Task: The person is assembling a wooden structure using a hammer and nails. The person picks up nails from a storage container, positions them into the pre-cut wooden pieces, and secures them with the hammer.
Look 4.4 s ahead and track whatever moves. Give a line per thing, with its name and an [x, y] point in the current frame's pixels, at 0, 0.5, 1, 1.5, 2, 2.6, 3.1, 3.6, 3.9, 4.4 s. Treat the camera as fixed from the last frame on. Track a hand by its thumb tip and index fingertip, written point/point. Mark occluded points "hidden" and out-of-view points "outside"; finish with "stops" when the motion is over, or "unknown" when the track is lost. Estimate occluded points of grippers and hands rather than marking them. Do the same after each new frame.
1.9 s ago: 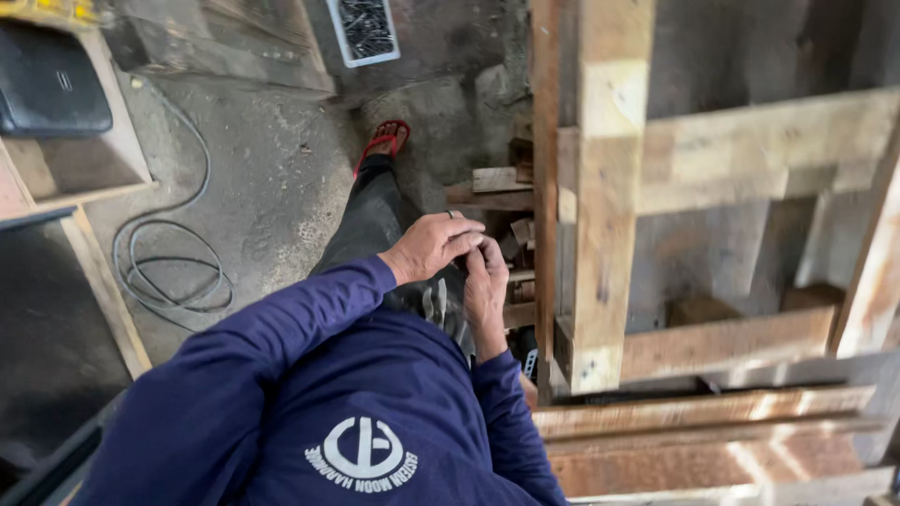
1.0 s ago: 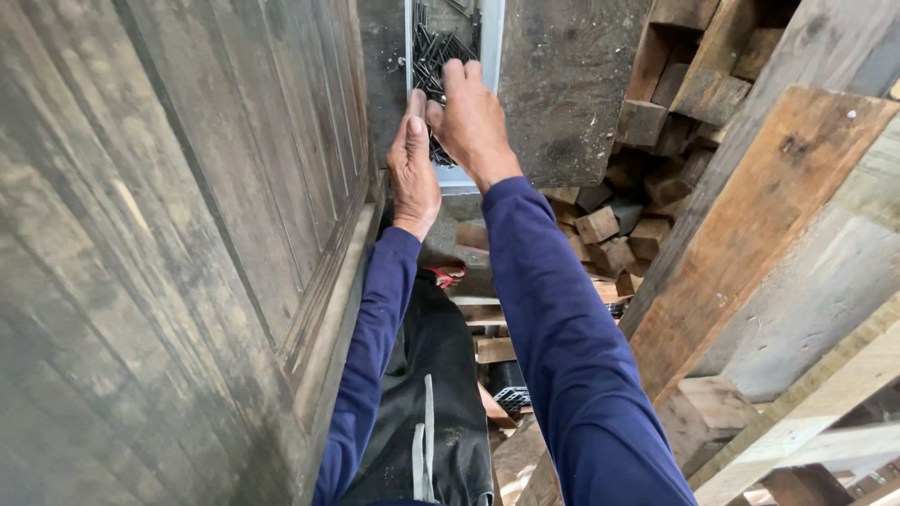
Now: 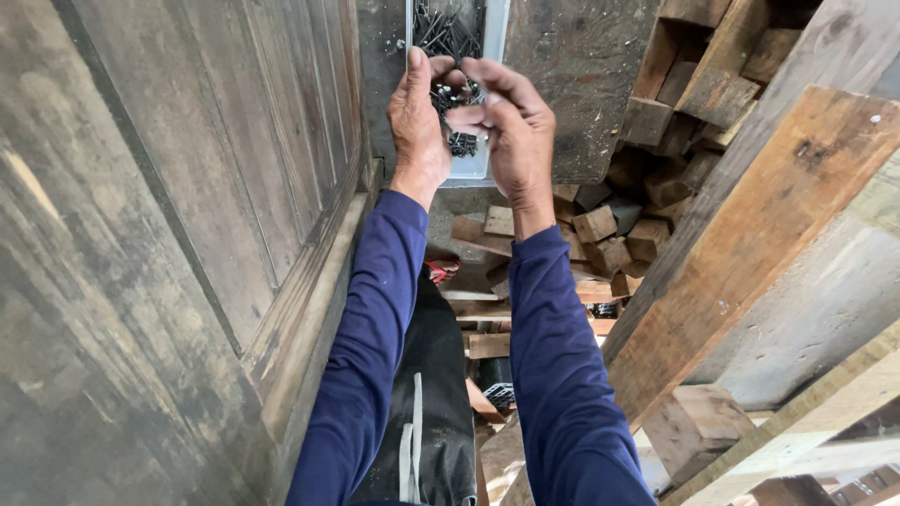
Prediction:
bunch of dark nails: [447, 96] [447, 105] [451, 114] [475, 115] [478, 126] [485, 129] [478, 133] [483, 136] [491, 133] [566, 268]
left hand: [417, 59]/[446, 68] [414, 63]/[445, 79] [417, 56]/[449, 66] [449, 59]/[486, 83] [458, 65]/[482, 82] [477, 82]/[495, 79] [479, 94]/[495, 81] [487, 103]/[516, 89] [497, 86]/[513, 87] [601, 213]/[606, 234]
right hand: [494, 98]/[486, 62] [455, 131]/[465, 112] [469, 147]/[478, 142] [498, 140]/[498, 132] [496, 158]/[502, 147] [512, 158]/[520, 146] [514, 164]/[520, 151] [508, 167]/[515, 154] [509, 173]/[517, 160] [573, 310]/[576, 301]

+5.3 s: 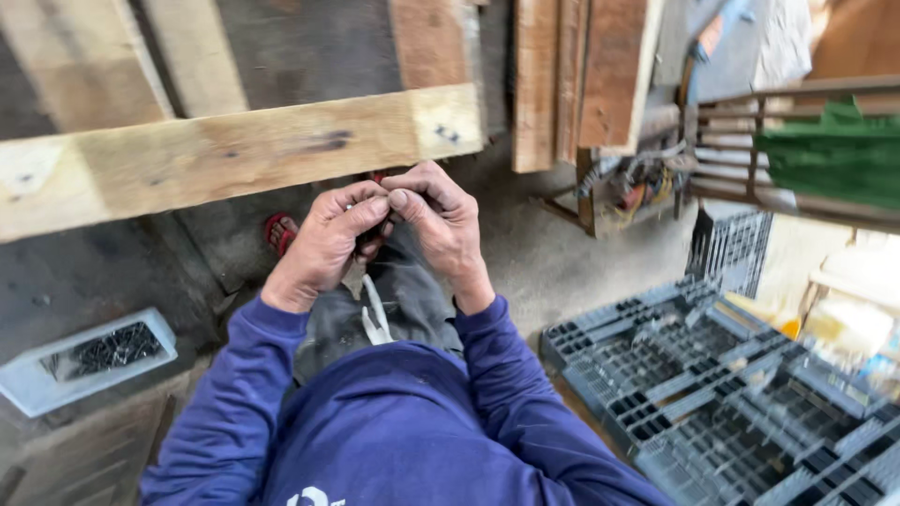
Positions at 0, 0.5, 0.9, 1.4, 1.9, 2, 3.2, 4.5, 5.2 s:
bunch of dark nails: [370, 233] [514, 137] [489, 115] [458, 88] [443, 98] [452, 100] [459, 89] [441, 65] [430, 72]
claw hammer with black grip: hidden hidden [533, 43] outside [562, 133] [547, 167] [508, 200] [505, 195] [527, 217]
left hand: [379, 200]/[388, 209] [521, 117]/[519, 126] [510, 36]/[512, 47] [484, 83]/[479, 90] [466, 92]/[460, 95] [477, 97]/[470, 98] [472, 92]/[479, 71] [456, 62]/[450, 59] [451, 51]/[443, 61]
right hand: [394, 192]/[387, 182] [518, 116]/[506, 103] [538, 105]/[534, 91] [506, 16]/outside [537, 178]/[524, 167] [516, 212]/[507, 206] [500, 249]/[492, 254] [492, 228]/[486, 239] [494, 257]/[487, 260]

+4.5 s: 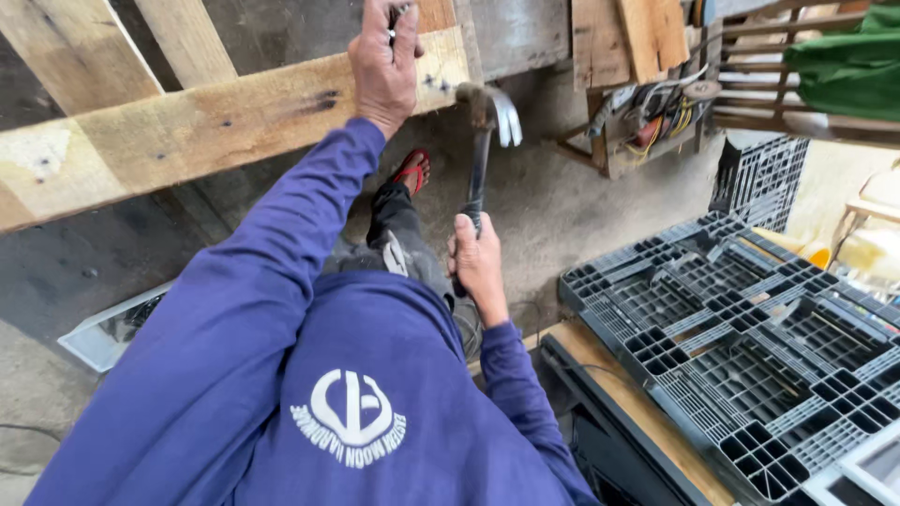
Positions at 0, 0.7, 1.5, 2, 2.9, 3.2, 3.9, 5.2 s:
bunch of dark nails: [392, 28] [380, 38] [257, 87] outside outside outside outside outside
claw hammer with black grip: [477, 176] [505, 199] [438, 43] outside outside outside outside outside
left hand: [408, 23]/[404, 18] [400, 10]/[396, 22] [261, 62]/[267, 71] outside outside outside outside outside
right hand: [463, 214]/[460, 224] [468, 245]/[465, 245] [491, 85]/[517, 62] [404, 47]/[421, 63] outside outside outside outside

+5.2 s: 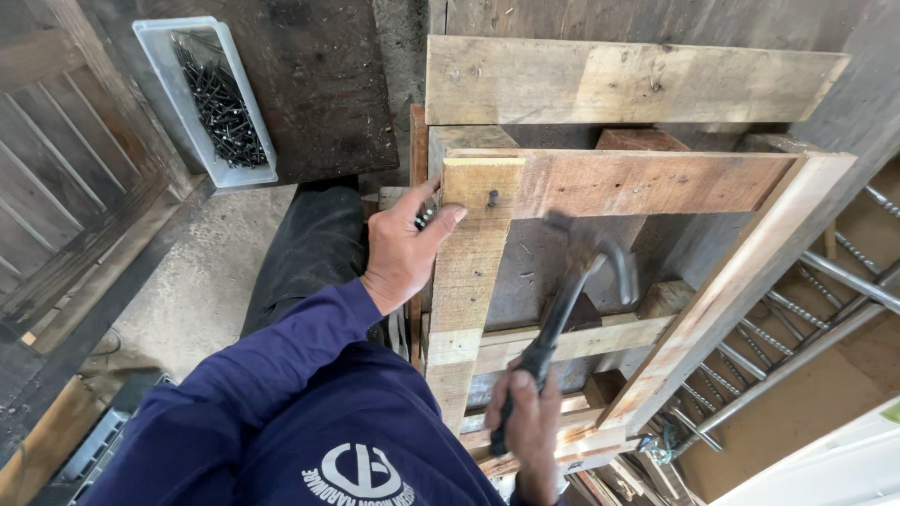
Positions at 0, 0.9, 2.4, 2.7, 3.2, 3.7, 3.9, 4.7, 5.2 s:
bunch of dark nails: [423, 216] [423, 225] [407, 219] [416, 229] [425, 231] [412, 214] [412, 228] [474, 144] [492, 151]
claw hammer with black grip: [553, 323] [594, 217] [510, 263] [499, 249] [495, 254] [497, 251] [497, 249] [522, 249] [561, 261]
single dark nail: hidden hidden hidden hidden hidden [424, 174] [420, 183] [528, 121] [526, 133]
left hand: [459, 212]/[444, 177] [457, 216]/[430, 173] [411, 203]/[422, 202] [421, 203]/[429, 212] [440, 207]/[449, 213] [423, 182]/[428, 184] [425, 194]/[426, 192] [517, 127]/[510, 108] [520, 131]/[530, 117]
right hand: [521, 368]/[511, 365] [595, 292]/[571, 292] [480, 310]/[489, 307] [473, 297]/[481, 294] [470, 301]/[480, 300] [472, 298]/[479, 295] [472, 295]/[478, 291] [489, 299]/[492, 296] [514, 320]/[515, 303]

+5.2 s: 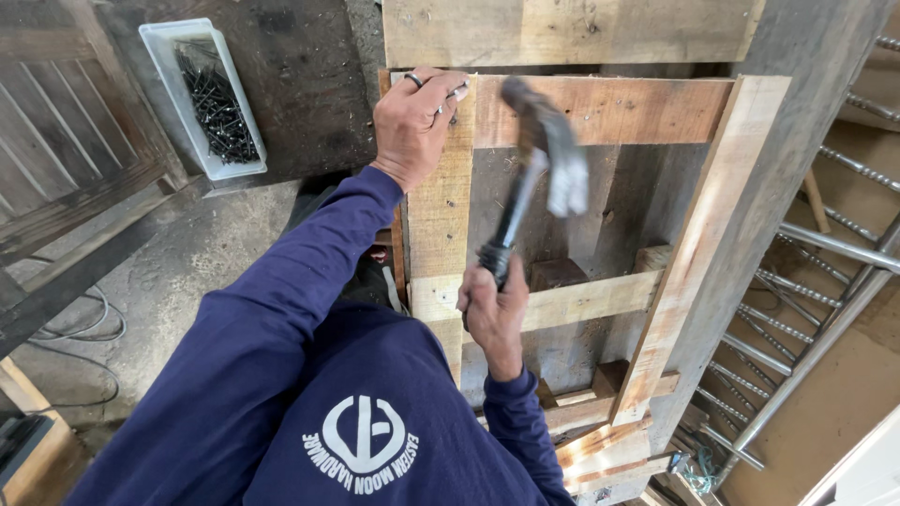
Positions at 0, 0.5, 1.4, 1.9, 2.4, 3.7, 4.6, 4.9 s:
bunch of dark nails: [436, 112] [440, 109] [405, 123] hidden hidden hidden hidden hidden
claw hammer with black grip: [512, 211] [513, 210] [484, 271] [514, 245] [603, 257] [480, 210] [473, 436] [493, 467]
single dark nail: [460, 89] [459, 88] [479, 123] [479, 123] hidden hidden hidden hidden
left hand: [457, 93]/[462, 78] [455, 95]/[457, 84] [428, 117]/[432, 108] [436, 47]/[429, 52] [430, 42]/[424, 45] [393, 12]/[393, 18] [484, 338]/[493, 315] [519, 411]/[504, 409]
right hand: [477, 269]/[479, 262] [478, 259]/[477, 255] [455, 310]/[457, 311] [486, 301]/[483, 297] [542, 318]/[529, 302] [465, 273]/[468, 270] [455, 470]/[460, 458] [475, 497]/[473, 489]

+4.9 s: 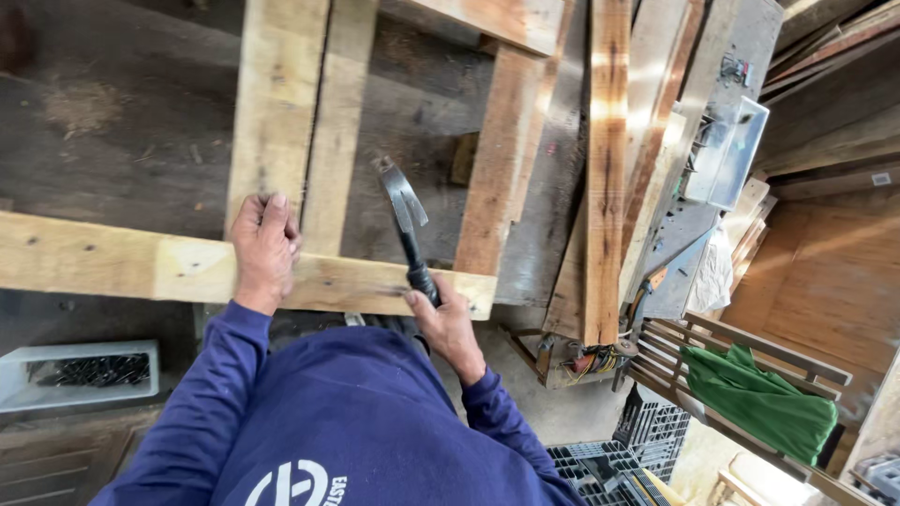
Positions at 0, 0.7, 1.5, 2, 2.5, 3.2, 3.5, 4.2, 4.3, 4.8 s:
claw hammer with black grip: [413, 256] [481, 174] stops
long pale plank with orange streaks: [457, 11] [457, 11] outside outside outside outside outside outside outside outside
left hand: [277, 195]/[282, 209] [426, 3]/outside [501, 41]/outside [514, 36]/outside outside outside outside outside outside outside
right hand: [411, 294]/[418, 290] [540, 102]/[543, 100] [538, 33]/[540, 29] [549, 14]/[549, 4] [533, 25]/[536, 19] [532, 21]/[533, 18] [533, 9]/[536, 10] [522, 29]/[504, 44] [524, 30]/[502, 46] [534, 27]/[490, 34]

